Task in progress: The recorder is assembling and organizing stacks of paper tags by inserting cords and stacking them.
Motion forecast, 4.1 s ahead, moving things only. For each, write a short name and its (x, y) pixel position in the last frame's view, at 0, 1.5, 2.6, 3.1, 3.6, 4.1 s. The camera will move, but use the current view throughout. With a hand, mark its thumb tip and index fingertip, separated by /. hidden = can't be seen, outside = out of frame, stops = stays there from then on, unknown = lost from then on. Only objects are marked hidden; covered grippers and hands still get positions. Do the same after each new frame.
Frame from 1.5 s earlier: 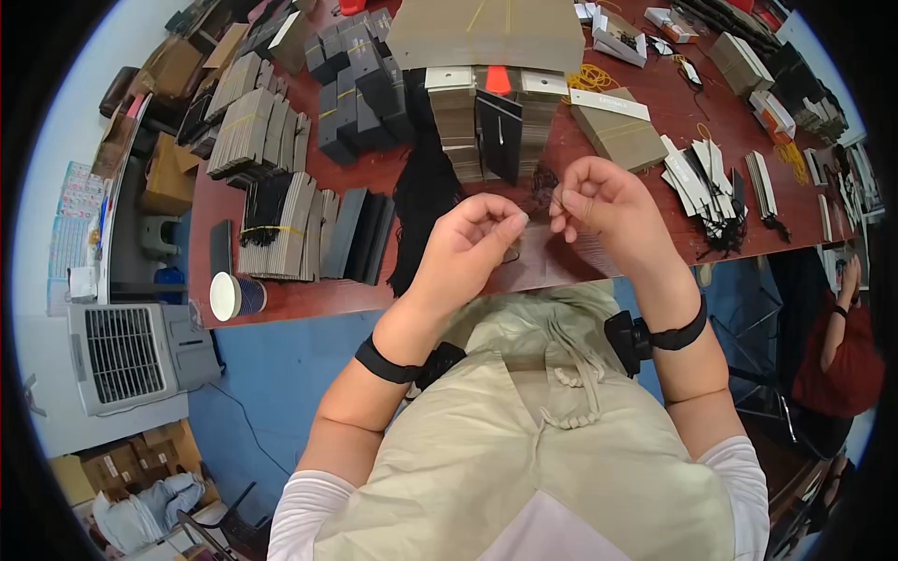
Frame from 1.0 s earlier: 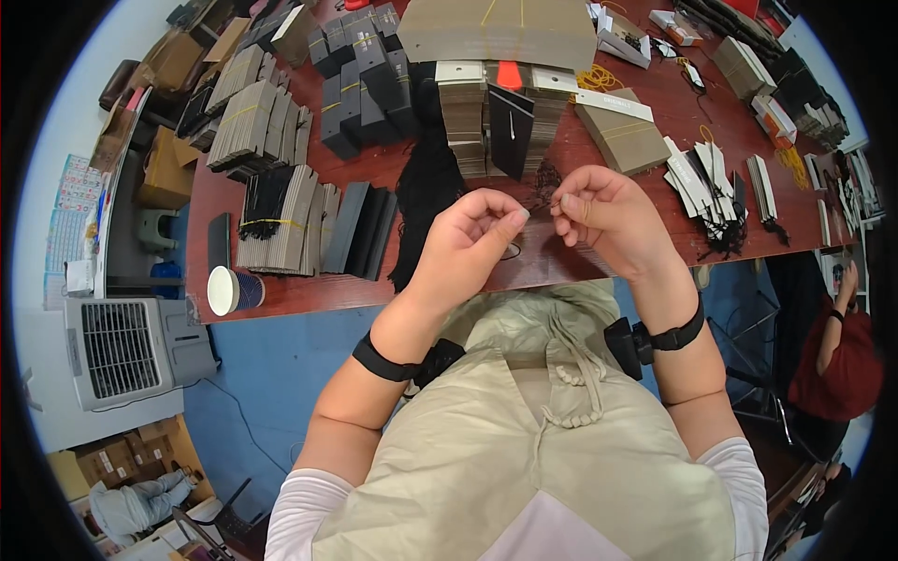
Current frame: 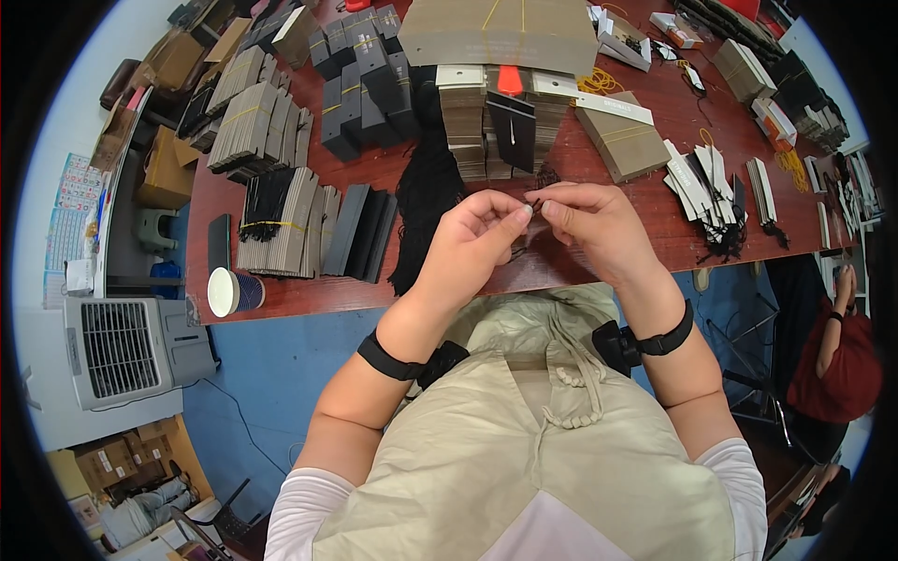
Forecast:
black cord loop: (536, 208) (547, 222) (537, 224) (548, 211) (561, 207) (560, 212)
left hand: (520, 212)/(524, 212) (533, 229)/(529, 207) (520, 233)/(525, 223) (522, 237)/(524, 223) (526, 242)/(525, 233) (523, 230)/(535, 223)
right hand: (542, 208)/(527, 194) (541, 234)/(542, 227) (544, 224)/(550, 221) (547, 222)/(562, 216) (549, 222)/(560, 226) (549, 233)/(560, 229)

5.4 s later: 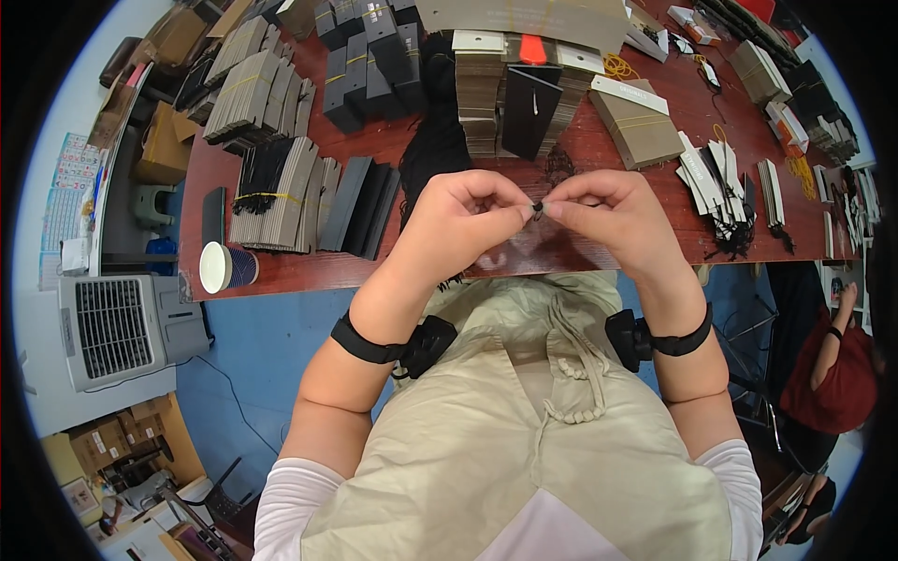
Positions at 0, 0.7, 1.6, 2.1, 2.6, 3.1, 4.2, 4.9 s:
black cord loop: (537, 209) (540, 242) (523, 206) (519, 185) (527, 152) (487, 145) (494, 155) (524, 164)
white paper tag: (629, 94) (629, 94) (605, 90) (636, 134) (532, 152) (528, 102) (518, 150) (511, 199)
left hand: (519, 218)/(526, 211) (530, 251)/(519, 253) (520, 217)/(520, 223) (513, 187)/(519, 174) (498, 175)/(479, 145) (493, 160)/(478, 136) (485, 164)/(487, 172) (486, 190)/(494, 195)
right hand: (551, 210)/(544, 204) (554, 232)/(552, 227) (611, 106)/(617, 86) (637, 143)/(644, 123) (534, 168)/(539, 156) (517, 127)/(544, 104) (550, 179)/(541, 136) (542, 140)/(538, 142)

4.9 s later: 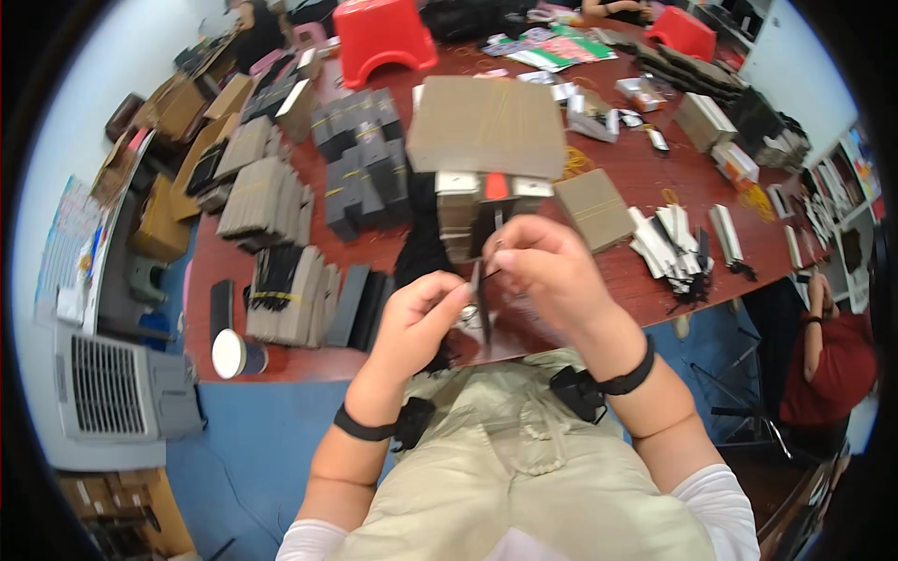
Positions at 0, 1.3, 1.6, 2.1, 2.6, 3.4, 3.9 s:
black cord loop: (491, 273) (502, 296) (515, 274) (527, 298) (526, 312) hidden hidden
white paper tag: (483, 303) (508, 348) (522, 335) (493, 311) (502, 316) hidden hidden
loose stack of dark grey tags: (361, 307) (361, 307) (361, 307) (361, 307) (361, 307) (365, 286) (357, 298)
left hand: (464, 296)/(470, 298) (481, 295)/(509, 270) (525, 340)/(509, 308) (506, 337)/(500, 293) (516, 335)/(513, 288) (388, 304)/(383, 295) (379, 322)/(363, 313)
right hand: (502, 255)/(499, 256) (498, 302)/(482, 289) (513, 282)/(493, 281) (547, 277)/(530, 273) (544, 318)/(564, 331) (692, 247)/(702, 247) (573, 255)/(579, 252)

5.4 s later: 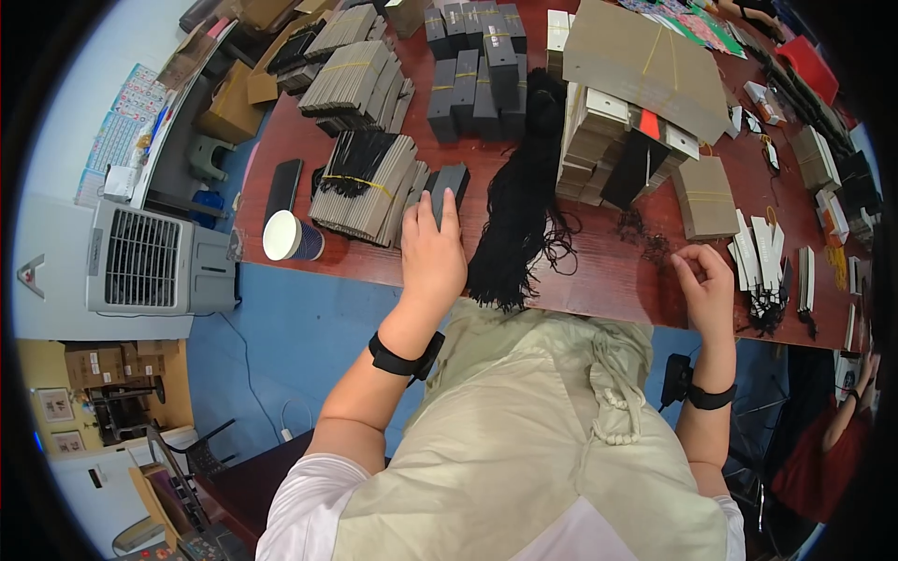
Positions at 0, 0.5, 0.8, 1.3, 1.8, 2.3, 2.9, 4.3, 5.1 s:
thick stack of white tags with brown edges: (557, 39) (557, 39) (557, 39) (557, 39) (557, 39) (557, 39) (557, 39) (539, 41) hidden
left hand: (448, 230)/(447, 195) (456, 231)/(449, 190) (446, 234)/(436, 193) (452, 234)/(438, 187) (425, 189)/(409, 144) (380, 88)/(333, 72) outside (545, 27)/(543, 15) unknown
right hand: (678, 259)/(683, 259) (674, 263)/(678, 262) (682, 255)/(687, 253) (686, 229)/(710, 198) (685, 207)/(714, 177) (686, 209)/(714, 178) (689, 219)/(717, 185) (679, 223)/(712, 188) (665, 376)/(692, 201)

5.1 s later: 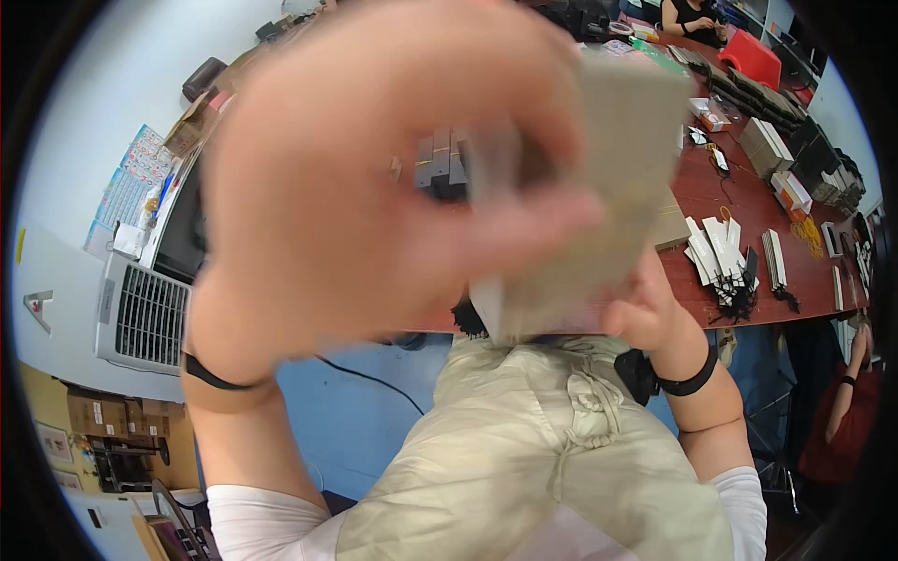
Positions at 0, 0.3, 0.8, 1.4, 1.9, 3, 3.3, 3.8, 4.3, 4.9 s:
thick stack of white tags with brown edges: (589, 196) (549, 301) (506, 321) (500, 324) (491, 314) (516, 309) (540, 302) (603, 297) (613, 291) (663, 236)
yellow rubber band: hidden (556, 327) (493, 311) (488, 310) hidden (652, 175) (610, 192) (596, 213) stops
left hand: (532, 203)/(543, 130) (530, 340)/(493, 233) (488, 302)/(495, 276) (479, 303)/(490, 282) (453, 287)/(466, 271) (507, 301)/(495, 265) (544, 297)/(526, 260) (610, 286)/(589, 256) (574, 212)/(611, 247) (568, 302)/(566, 283)
right hand: (590, 333)/(584, 207) (573, 344)/(583, 278) (548, 336)/(541, 319) (554, 376)/(578, 367) (554, 379)/(581, 366) (662, 171)/(673, 175) (611, 181)/(626, 183) (606, 332)/(589, 254) (670, 333)/(634, 249) (666, 244)/(648, 199)

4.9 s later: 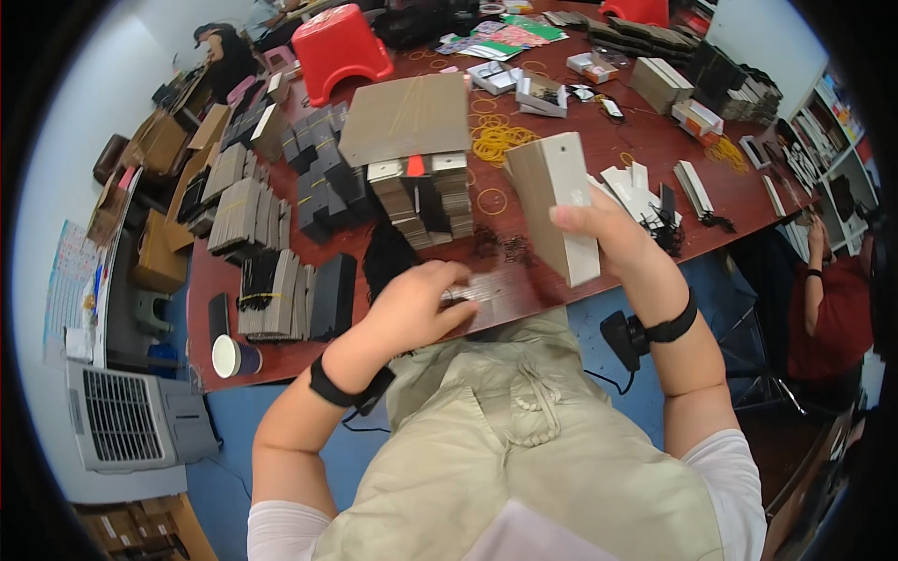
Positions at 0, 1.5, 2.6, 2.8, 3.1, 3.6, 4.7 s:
thick stack of white tags with brown edges: (554, 206) (536, 172) (566, 170) stops
left hand: (472, 299)/(469, 280) (461, 316)/(463, 301) (459, 319)/(460, 304) (466, 317)/(468, 302) (463, 319)/(465, 304) (455, 312)/(456, 306) (597, 196)/(594, 198)
right hand: (548, 215)/(529, 174) (516, 207)/(524, 139) (692, 496)/(687, 451) (678, 488)/(653, 472) (661, 496)/(627, 481) (681, 412)/(674, 392) (629, 196)/(647, 195)

